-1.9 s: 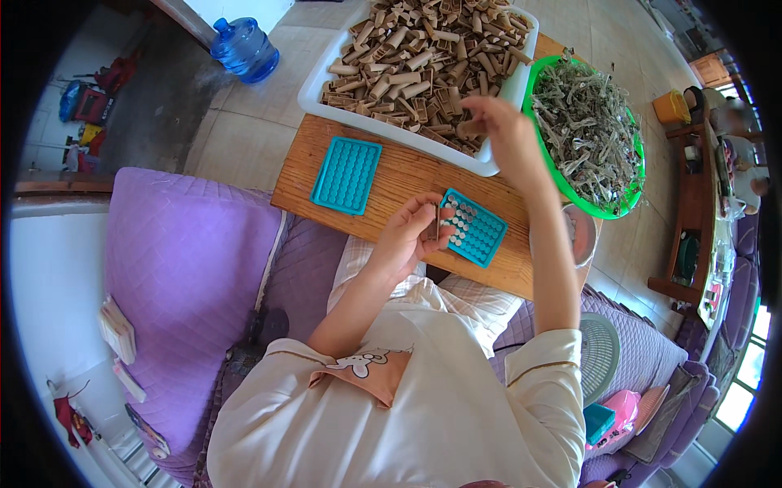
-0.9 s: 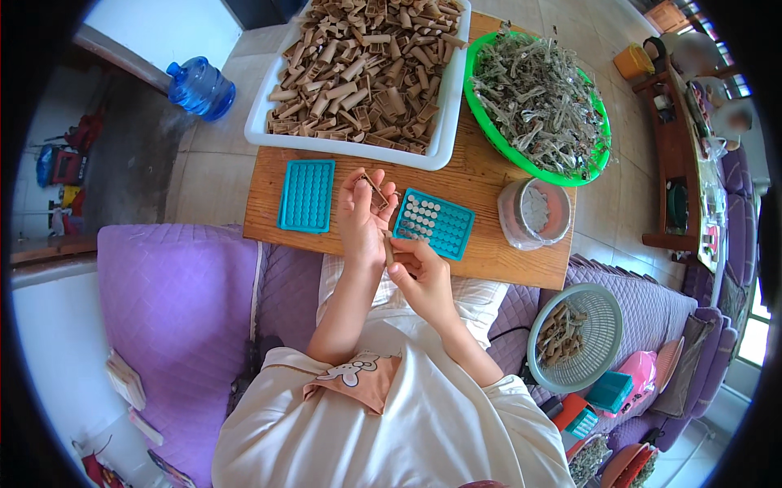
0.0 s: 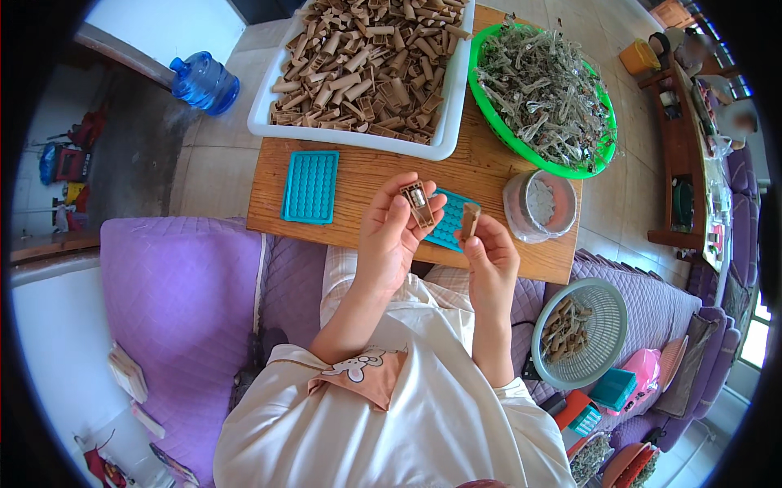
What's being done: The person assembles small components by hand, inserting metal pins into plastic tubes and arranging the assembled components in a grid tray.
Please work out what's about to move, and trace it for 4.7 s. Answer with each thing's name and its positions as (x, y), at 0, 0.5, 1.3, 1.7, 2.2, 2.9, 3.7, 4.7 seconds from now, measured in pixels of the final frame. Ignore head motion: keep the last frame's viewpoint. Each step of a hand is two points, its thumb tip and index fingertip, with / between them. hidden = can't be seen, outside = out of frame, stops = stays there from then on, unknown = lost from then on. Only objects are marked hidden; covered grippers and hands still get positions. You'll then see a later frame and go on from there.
brown plastic half-tube with LED insert: (418, 205) (439, 219) (436, 222) (456, 234) (463, 232) (416, 205) (448, 225) (460, 247)
brown plastic half-tube cover: (469, 222) (458, 224) (441, 222) (461, 234) (466, 232) (420, 205) (452, 225) (462, 247)
left hand: (397, 197)/(411, 177) (430, 228)/(435, 194) (449, 231)/(449, 212) (471, 246)/(466, 216) (456, 230)/(478, 220) (404, 199)/(417, 187) (429, 205)/(457, 209) (449, 228)/(471, 224)
right hand: (470, 237)/(475, 216) (452, 245)/(464, 226) (434, 244)/(434, 226) (441, 246)/(442, 230) (455, 249)/(451, 243) (541, 207)/(542, 201) (531, 209)/(528, 201) (476, 231)/(479, 229)

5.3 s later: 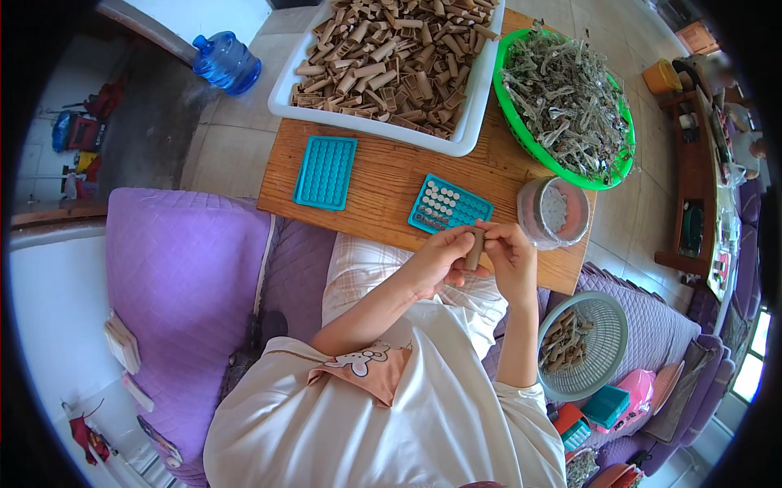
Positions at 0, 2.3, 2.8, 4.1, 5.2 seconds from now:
wired LED component with metal pins: hidden hidden (624, 165) (477, 223) (480, 222)
right hand: (486, 238)/(486, 235) (563, 167)/(571, 161) (616, 181)/(629, 172) (489, 230)/(486, 214) (484, 224)/(487, 210)

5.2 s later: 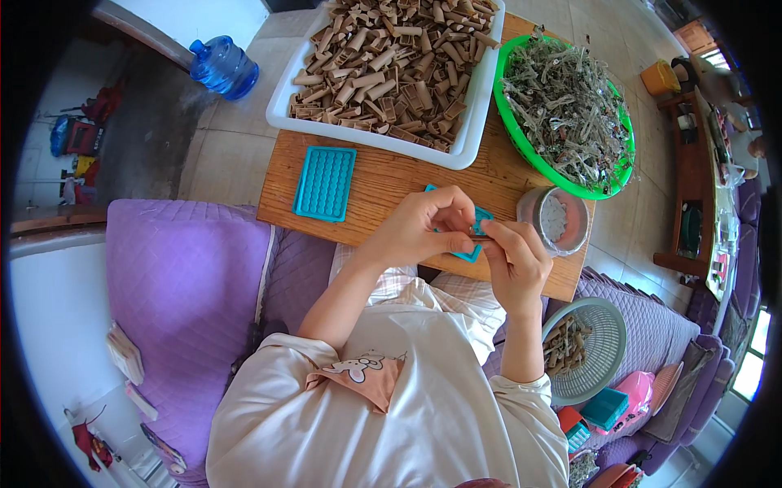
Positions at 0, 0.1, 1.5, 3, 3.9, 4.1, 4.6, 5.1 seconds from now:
wired LED component with metal pins: (480, 238) (486, 231) (487, 206) (465, 215) (453, 204) (458, 210) (424, 214) (415, 235)
brown plastic half-tube shell: hidden hidden (478, 193) (462, 211) (450, 202) (454, 208) (423, 213) (415, 234)
left hand: (470, 243)/(465, 222) (456, 174)/(447, 161) (470, 196)/(488, 177) (458, 209)/(471, 189) (448, 200)/(449, 174) (459, 214)/(459, 188) (424, 208)/(426, 189) (414, 229)/(419, 211)
right hand: (484, 239)/(487, 226) (489, 234)/(493, 220) (488, 218)/(498, 214) (478, 234)/(484, 223) (470, 230)/(486, 194) (465, 225)/(479, 195) (479, 208)/(479, 191) (458, 212)/(457, 202)

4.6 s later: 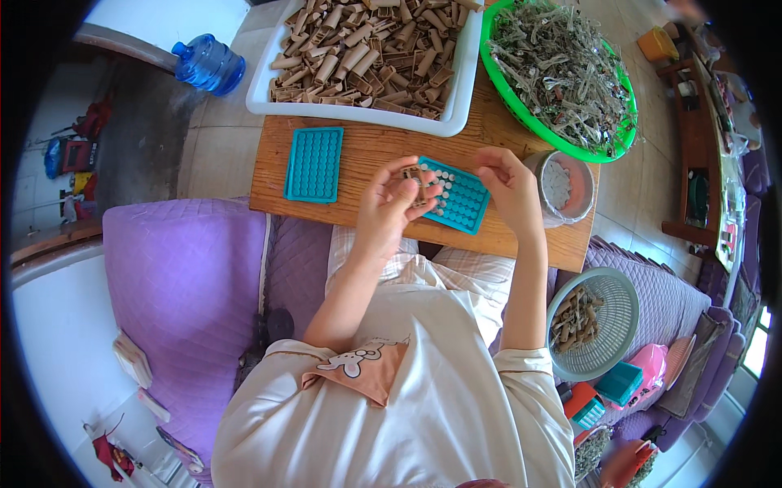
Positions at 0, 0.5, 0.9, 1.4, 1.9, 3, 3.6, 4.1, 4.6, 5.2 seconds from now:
wired LED component with metal pins: (415, 187) (409, 210) (422, 206) (413, 219) (413, 220) (403, 222) (416, 212) (424, 218) hidden hidden
brown plastic half-tube shell: (414, 185) (408, 209) (421, 207) (412, 220) (413, 220) (403, 222) (416, 213) (424, 219) (426, 229) (380, 215)
left hand: (413, 181)/(415, 160) (406, 203)/(411, 184) (423, 214)/(426, 192) (414, 212)/(421, 200) (416, 214)/(421, 199) (404, 210)/(414, 201) (416, 221)/(421, 200) (426, 226)/(431, 205) (431, 236)/(436, 221) (383, 204)/(391, 194)
right hand: (475, 177)/(473, 159) (455, 183)/(453, 174) (435, 211)/(438, 205) (456, 184)/(461, 172) (460, 189)/(460, 180) (454, 189)/(456, 179) (439, 212)/(443, 205) (435, 223)/(438, 217) (434, 223)/(434, 190) (424, 82)/(434, 77)

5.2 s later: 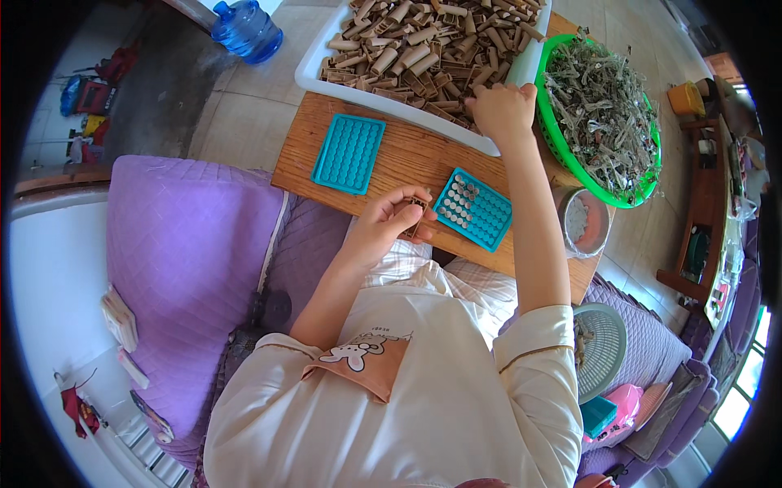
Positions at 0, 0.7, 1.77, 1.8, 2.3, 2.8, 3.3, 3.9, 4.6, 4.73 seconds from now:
wired LED component with metal pins: hidden (442, 199) (447, 171) (450, 169) hidden hidden hidden hidden hidden hidden
brown plastic half-tube shell: (413, 217) (441, 197) (462, 199) (465, 200) (465, 221) (432, 211) (449, 214) stops
brown plastic half-tube cover: hidden (507, 151) (466, 206) (468, 207) (467, 225) (435, 213) (453, 216) stops
left hand: (419, 208)/(426, 199) (429, 184)/(445, 167) (475, 221)/(475, 188) (474, 221)/(476, 191) (469, 235)/(477, 216) (420, 205)/(449, 191) (446, 216)/(460, 197) stops
right hand: (474, 96)/(484, 93) (519, 166)/(525, 159) (463, 224)/(472, 210) (460, 227)/(468, 213) (447, 239)/(453, 227) (587, 213)/(589, 204) (566, 212)/(568, 206) (575, 209)/(577, 203) stops

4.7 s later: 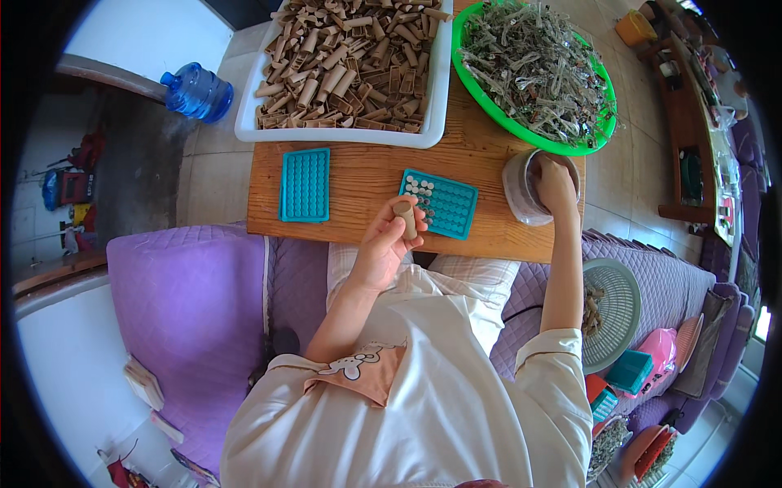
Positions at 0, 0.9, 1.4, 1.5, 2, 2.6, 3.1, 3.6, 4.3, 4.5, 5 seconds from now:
brown plastic half-tube shell: (403, 218) (398, 223) (415, 228) (417, 228) (425, 248) (426, 246) (420, 245) (427, 243) (444, 237) (446, 235) (458, 221)
brown plastic half-tube cover: (407, 220) (402, 223) (419, 228) (421, 228) (429, 247) (428, 245) (422, 245) (429, 243) (446, 237) (448, 235) (462, 221)
small clear plastic tab: hidden (550, 173) (470, 213) (458, 216) (436, 237) (434, 235) (428, 237) hidden hidden hidden hidden
left hand: (399, 220)/(411, 200) (382, 214)/(404, 200) (398, 214)/(428, 209) (399, 214)/(430, 210) (411, 228)/(439, 222) (415, 231)/(439, 222) (409, 230)/(434, 220) (423, 226)/(440, 216) (436, 218)/(457, 211) (440, 217)/(460, 211) (462, 234)/(461, 208)
right hand: (538, 175)/(538, 164) (552, 180)/(552, 172) (479, 210)/(483, 208) (466, 213)/(471, 211) (444, 238)/(449, 237) (445, 237)/(448, 234) (437, 243)/(441, 237) (438, 231)/(442, 228) (456, 216)/(459, 216) (458, 215)/(464, 218) (463, 228)/(472, 202)

